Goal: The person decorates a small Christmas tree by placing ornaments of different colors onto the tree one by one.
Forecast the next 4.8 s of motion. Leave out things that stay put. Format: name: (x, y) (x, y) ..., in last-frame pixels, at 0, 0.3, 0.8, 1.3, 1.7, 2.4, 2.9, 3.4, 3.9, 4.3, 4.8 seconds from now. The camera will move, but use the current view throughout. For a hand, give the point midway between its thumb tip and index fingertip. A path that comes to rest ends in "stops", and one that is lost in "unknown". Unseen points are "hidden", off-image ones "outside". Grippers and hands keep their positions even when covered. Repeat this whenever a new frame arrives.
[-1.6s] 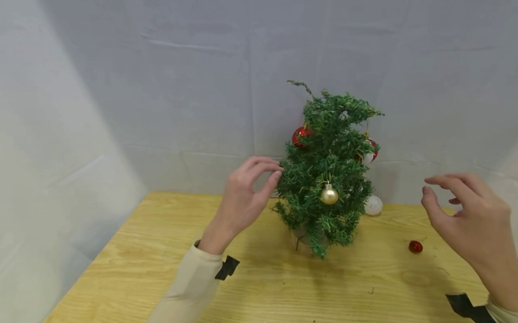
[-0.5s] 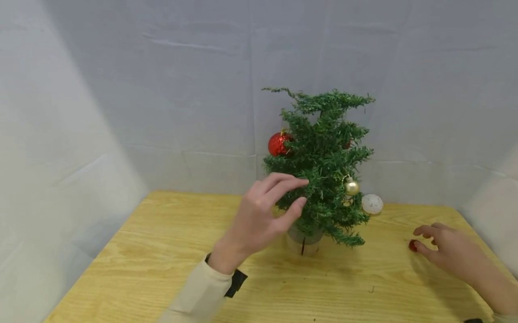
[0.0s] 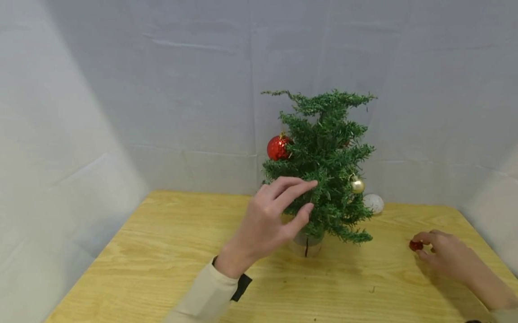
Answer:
small green Christmas tree: (319, 170) (318, 170) (310, 168) stops
small red ball ornament: (416, 245) (421, 245) (429, 266) (432, 267) (427, 254) (404, 238) (383, 234) (364, 233) (353, 228) (347, 227) (328, 221)
left hand: (307, 195) (308, 197) (306, 198) (304, 196) (299, 195) (291, 198) (287, 202) (288, 206) (286, 211) (282, 212) (285, 219)
right hand: (401, 245) (401, 247) (409, 264) (410, 263) (407, 252) (388, 242) (369, 240) (352, 240) (342, 236) (335, 235) (317, 230)

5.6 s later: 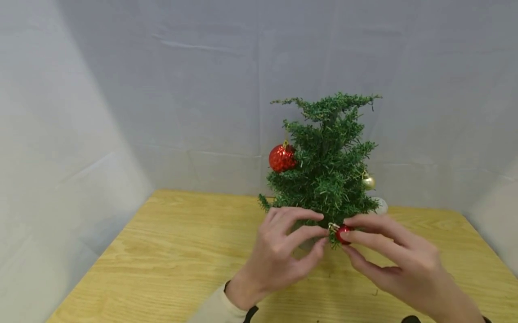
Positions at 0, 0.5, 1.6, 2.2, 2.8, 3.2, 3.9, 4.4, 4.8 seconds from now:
small red ball ornament: (345, 234) (353, 242) (354, 255) (314, 240) (319, 220) (319, 215) (321, 226) stops
left hand: (318, 233) (302, 227) (304, 231) (305, 214) (310, 192) (309, 187) (311, 204) (311, 205) (297, 205)
right hand: (337, 243) (337, 249) (324, 247) (336, 218) (338, 193) (335, 191) (336, 205) (334, 205) (361, 194)

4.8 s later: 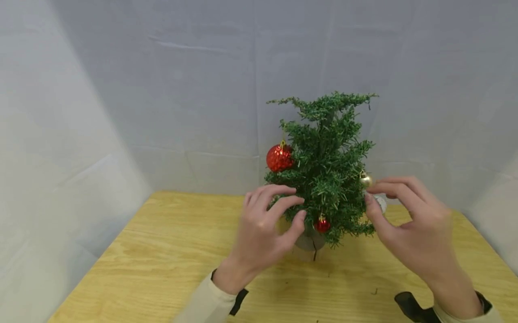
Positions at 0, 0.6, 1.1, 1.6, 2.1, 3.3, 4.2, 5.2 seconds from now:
white speckled ball ornament: (377, 205) (377, 205) (377, 205) (377, 205) (377, 206) (396, 218) (411, 216) (431, 205)
left hand: (294, 205) (283, 205) (282, 206) (284, 208) (295, 221) (292, 224) stops
right hand: (359, 194) (400, 188) (392, 193) (372, 203) (365, 208) (377, 217) (391, 219) (415, 212)

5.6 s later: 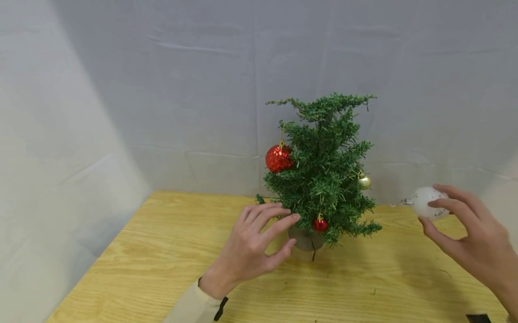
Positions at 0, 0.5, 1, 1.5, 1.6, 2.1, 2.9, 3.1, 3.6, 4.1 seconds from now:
white speckled ball ornament: (430, 204) (426, 207) (419, 211) (407, 217) (404, 219) (383, 223) (365, 226) (360, 229) (351, 233) (351, 233)
right hand: (417, 214) (417, 217) (412, 225) (401, 233) (397, 235) (377, 241) (358, 245) (353, 246) (344, 247) (343, 248)

